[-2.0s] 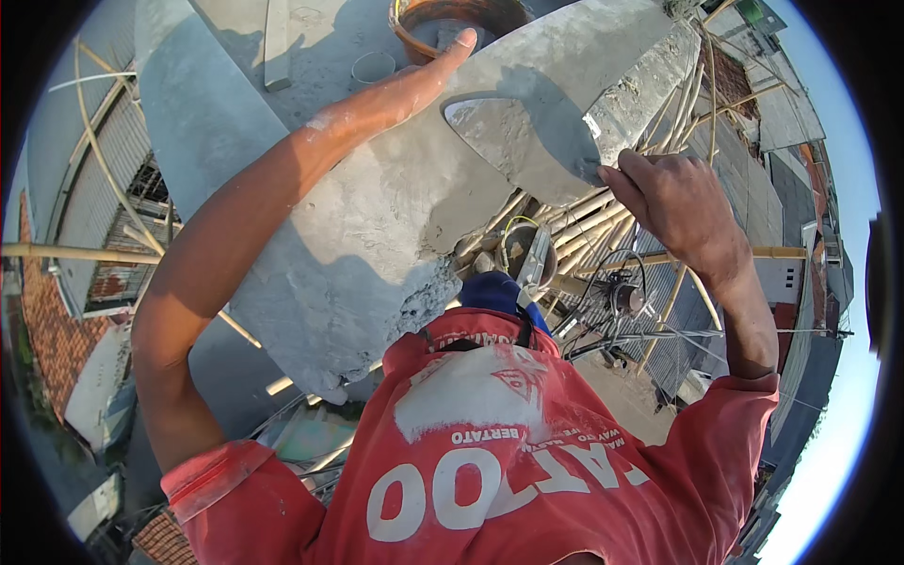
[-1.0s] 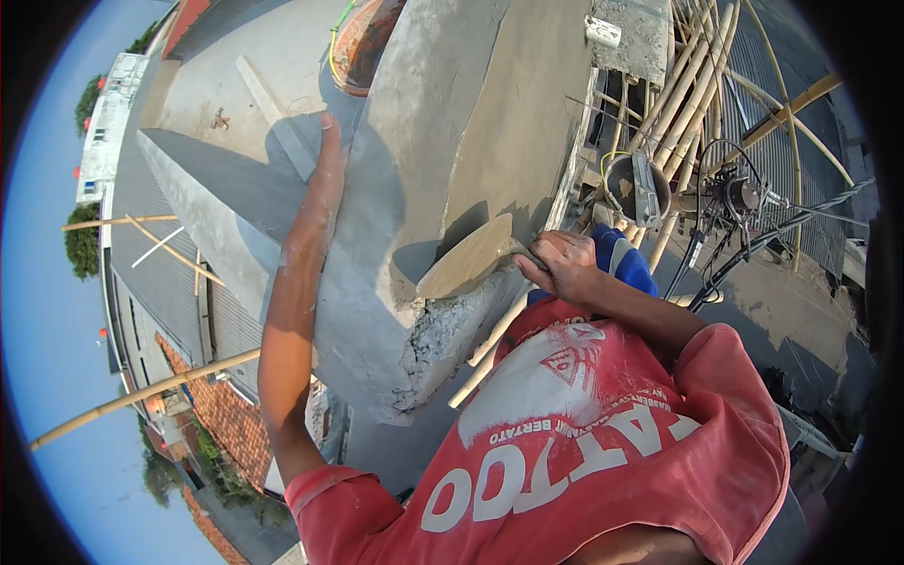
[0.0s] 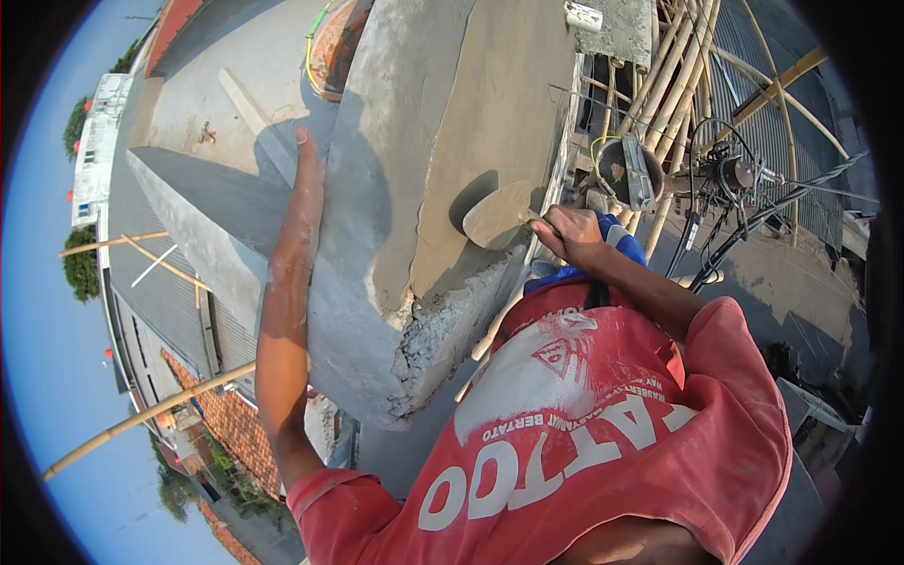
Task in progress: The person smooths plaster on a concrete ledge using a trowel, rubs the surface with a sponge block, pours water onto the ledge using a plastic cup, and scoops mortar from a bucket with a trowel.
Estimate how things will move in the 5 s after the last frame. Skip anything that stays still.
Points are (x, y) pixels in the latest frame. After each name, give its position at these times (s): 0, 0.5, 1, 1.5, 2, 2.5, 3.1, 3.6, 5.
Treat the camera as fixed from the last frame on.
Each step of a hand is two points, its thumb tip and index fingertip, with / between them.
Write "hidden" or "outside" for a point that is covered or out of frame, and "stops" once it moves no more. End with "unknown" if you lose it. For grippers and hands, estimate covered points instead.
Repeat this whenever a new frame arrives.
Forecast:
metal trowel: (500, 216) (474, 192) (482, 243) (509, 68) (525, 9) outside outside outside outside
left hand: (300, 125)/(348, 147) (290, 141)/(322, 146) (290, 147)/(345, 153) (306, 131)/(370, 134) (311, 158)/(354, 163) (292, 202)/(327, 197) (295, 221)/(325, 225) (295, 221)/(319, 235) (315, 189)/(342, 188)
right hand: (531, 227)/(555, 228) (508, 212)/(529, 217) (510, 237)/(536, 236) (547, 102)/(559, 118) (545, 44)/(557, 61) outside/(561, 14) outside outside outside

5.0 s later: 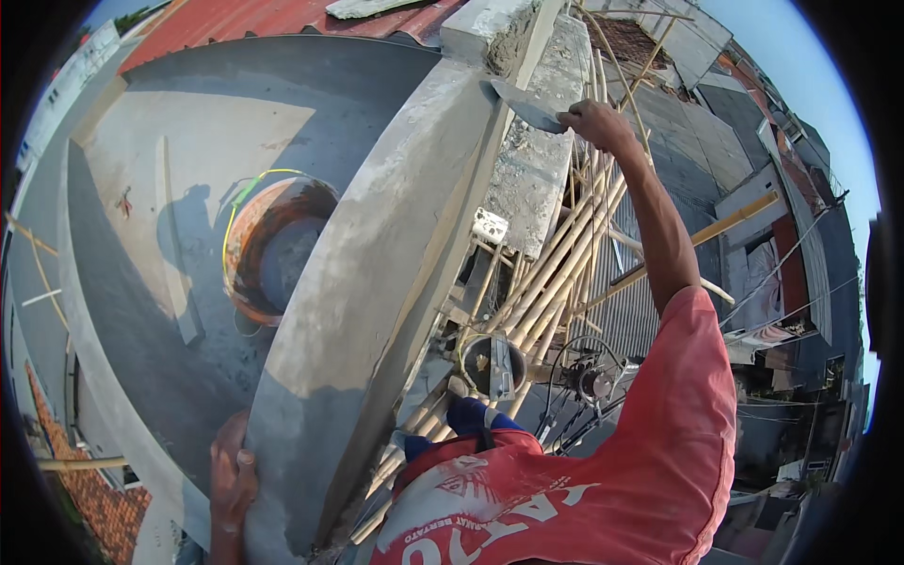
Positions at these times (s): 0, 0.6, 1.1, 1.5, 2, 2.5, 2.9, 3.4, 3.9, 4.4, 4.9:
metal trowel: (530, 107) (449, 234) (423, 372) (400, 430) (452, 227) (504, 396) (494, 393) (484, 381) (474, 373) (484, 376) (487, 362)
left hand: (244, 450)/(252, 416) (252, 444)/(253, 410) (243, 419)/(236, 375) (249, 411)/(250, 368) (256, 412)/(252, 365) (232, 425)/(257, 407) (198, 413)/(211, 393) (160, 398)/(178, 396) (152, 370)/(163, 379) (113, 406)/(131, 411) (155, 442)/(174, 442)
right hand: (559, 120)/(565, 128) (500, 248)/(518, 245) (461, 404)/(504, 395) (433, 462)/(467, 455) (471, 331)/(506, 334) (517, 428)/(528, 434) (494, 406)/(500, 406) (479, 395)/(479, 399) (476, 387)/(478, 390) (473, 387)/(479, 389) (437, 340)/(438, 326)

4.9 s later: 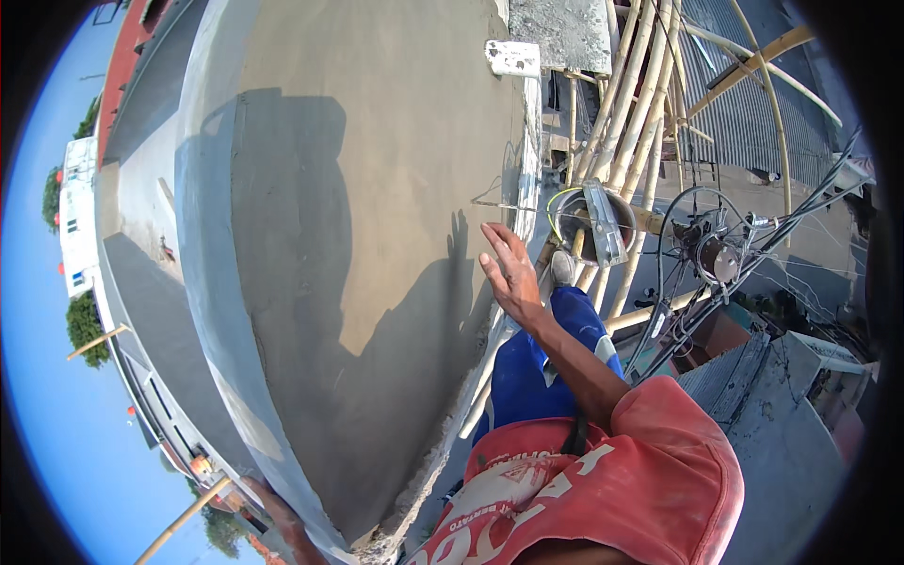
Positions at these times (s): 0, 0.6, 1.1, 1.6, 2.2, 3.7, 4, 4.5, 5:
gray sponge block: (264, 288) (264, 288) (264, 288) (264, 288) hidden (248, 287) (151, 251) (172, 272) (159, 285)
left hand: (240, 481)/(264, 459) (249, 468)/(274, 434) (259, 468)/(295, 437) (268, 434)/(296, 423) (248, 425)/(291, 412) (265, 431)/(294, 418) (267, 429)/(293, 417) (252, 445)/(277, 413) (248, 437)/(294, 401)
right hand: (489, 252)/(490, 229) (428, 198)/(439, 160) (82, 207)/(121, 193) (282, 219)/(286, 218) (297, 180)/(298, 197) (251, 269)/(221, 310) (132, 264)/(149, 237) (189, 283)/(151, 277) (163, 296)/(128, 273)

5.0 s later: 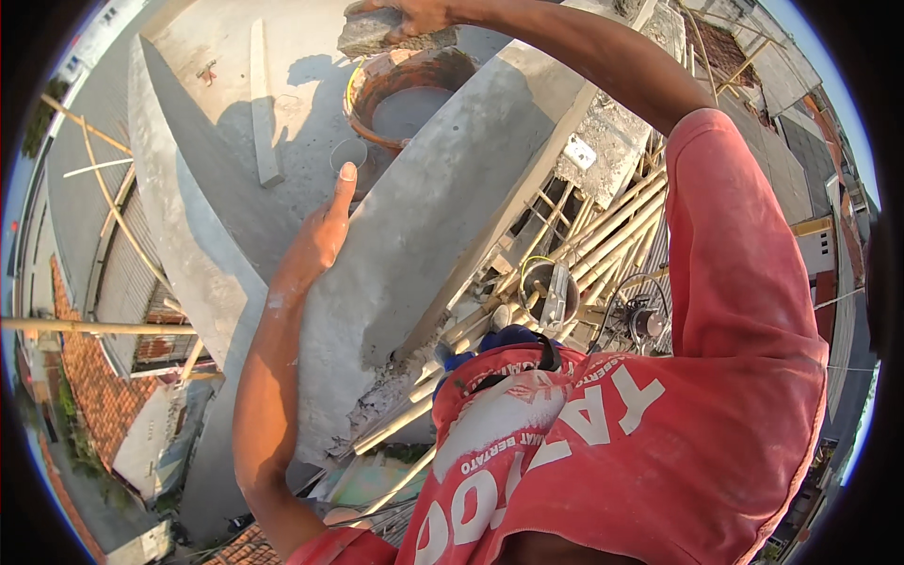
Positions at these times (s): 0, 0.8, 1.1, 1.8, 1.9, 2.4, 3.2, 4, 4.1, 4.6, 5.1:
gray sponge block: (384, 32) (678, 101) (606, 123) (573, 89) (548, 130) (567, 111) (538, 157) (527, 175) (493, 219) (496, 189) (464, 236)
left hand: (338, 171)/(355, 207) (320, 188)/(335, 219) (309, 210)/(303, 231) (292, 226)/(286, 245) (288, 230)/(284, 247) (280, 245)/(273, 263) (279, 228)/(273, 252) (260, 215)/(263, 230) (247, 216)/(255, 233) (238, 196)/(263, 221) (216, 189)/(204, 192)
right hand: (375, 40)/(349, 3) (697, 103)/(695, 97) (627, 118)/(620, 116) (580, 91)/(594, 82) (551, 137)/(573, 116) (576, 99)/(580, 105) (552, 143)/(558, 153) (540, 169)/(545, 175) (501, 208)/(523, 196) (514, 195)/(524, 191) (487, 236)/(496, 231)

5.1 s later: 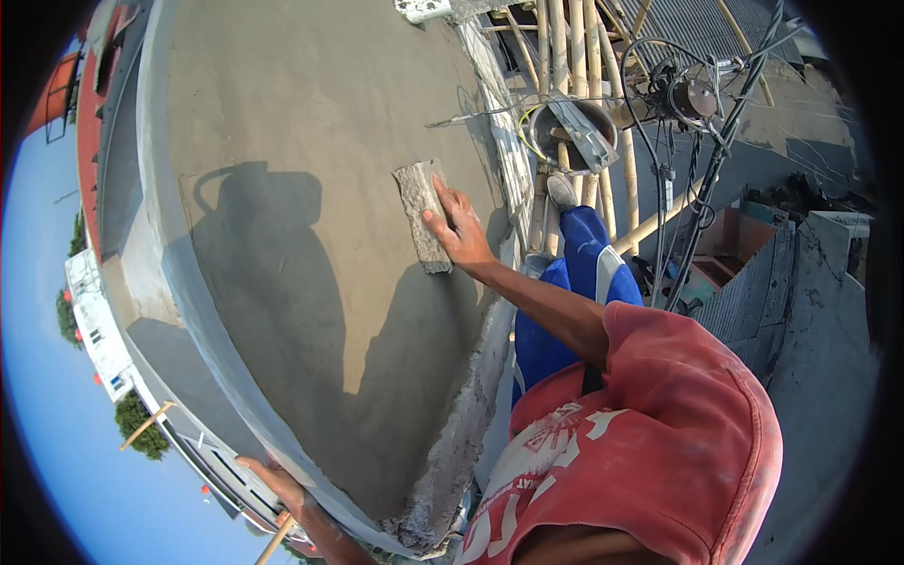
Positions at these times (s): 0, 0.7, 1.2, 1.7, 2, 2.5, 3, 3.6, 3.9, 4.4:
gray sponge block: (425, 215) (419, 187) (371, 265) (427, 254) (365, 196) (361, 166) (400, 373) (392, 380) (434, 379) (446, 434)
left hand: (236, 457)/(239, 442) (241, 465)/(242, 448) (245, 454)/(259, 430) (247, 423)/(285, 379) (245, 423)/(285, 378) (257, 414)/(293, 371) (248, 403)/(286, 355) (253, 430)/(275, 365) (252, 436)/(279, 361) (255, 440)/(282, 366)
right hand: (438, 198)/(450, 169) (424, 170)/(437, 138) (404, 295)/(408, 223) (431, 293)/(438, 235) (381, 243)/(389, 171) (342, 159)/(353, 91) (430, 392)/(408, 384) (427, 403)/(406, 399) (448, 389)/(436, 398) (470, 433)/(428, 418)

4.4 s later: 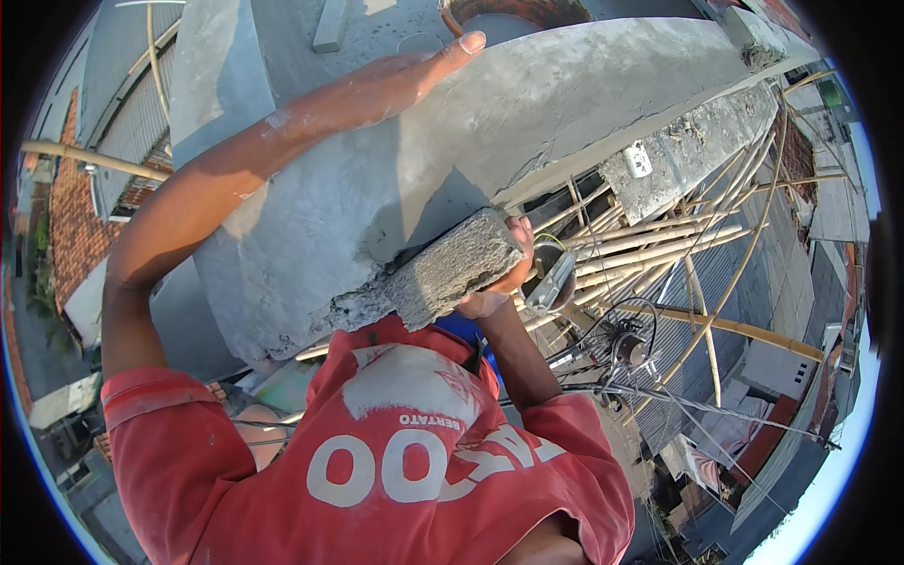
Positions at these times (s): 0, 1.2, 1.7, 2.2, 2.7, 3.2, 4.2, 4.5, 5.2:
gray sponge block: (452, 268) (584, 149) (630, 146) (582, 152) (658, 115) (669, 124) (710, 103) (683, 102) (689, 105)
left hand: (487, 55)/(471, 79) (436, 34)/(422, 70) (437, 39)/(428, 80) (400, 45)/(402, 75) (394, 54)/(390, 76) (434, 78)/(425, 75) (554, 33)/(514, 22) (569, 46)/(526, 23) (575, 63)/(521, 26)
right hand: (451, 291)/(502, 245) (552, 173)/(604, 156) (607, 147)/(645, 145) (590, 149)/(627, 143) (662, 120)/(679, 122) (677, 126)/(686, 128) (714, 103)/(718, 107) (695, 101)/(705, 106) (712, 100)/(719, 105)

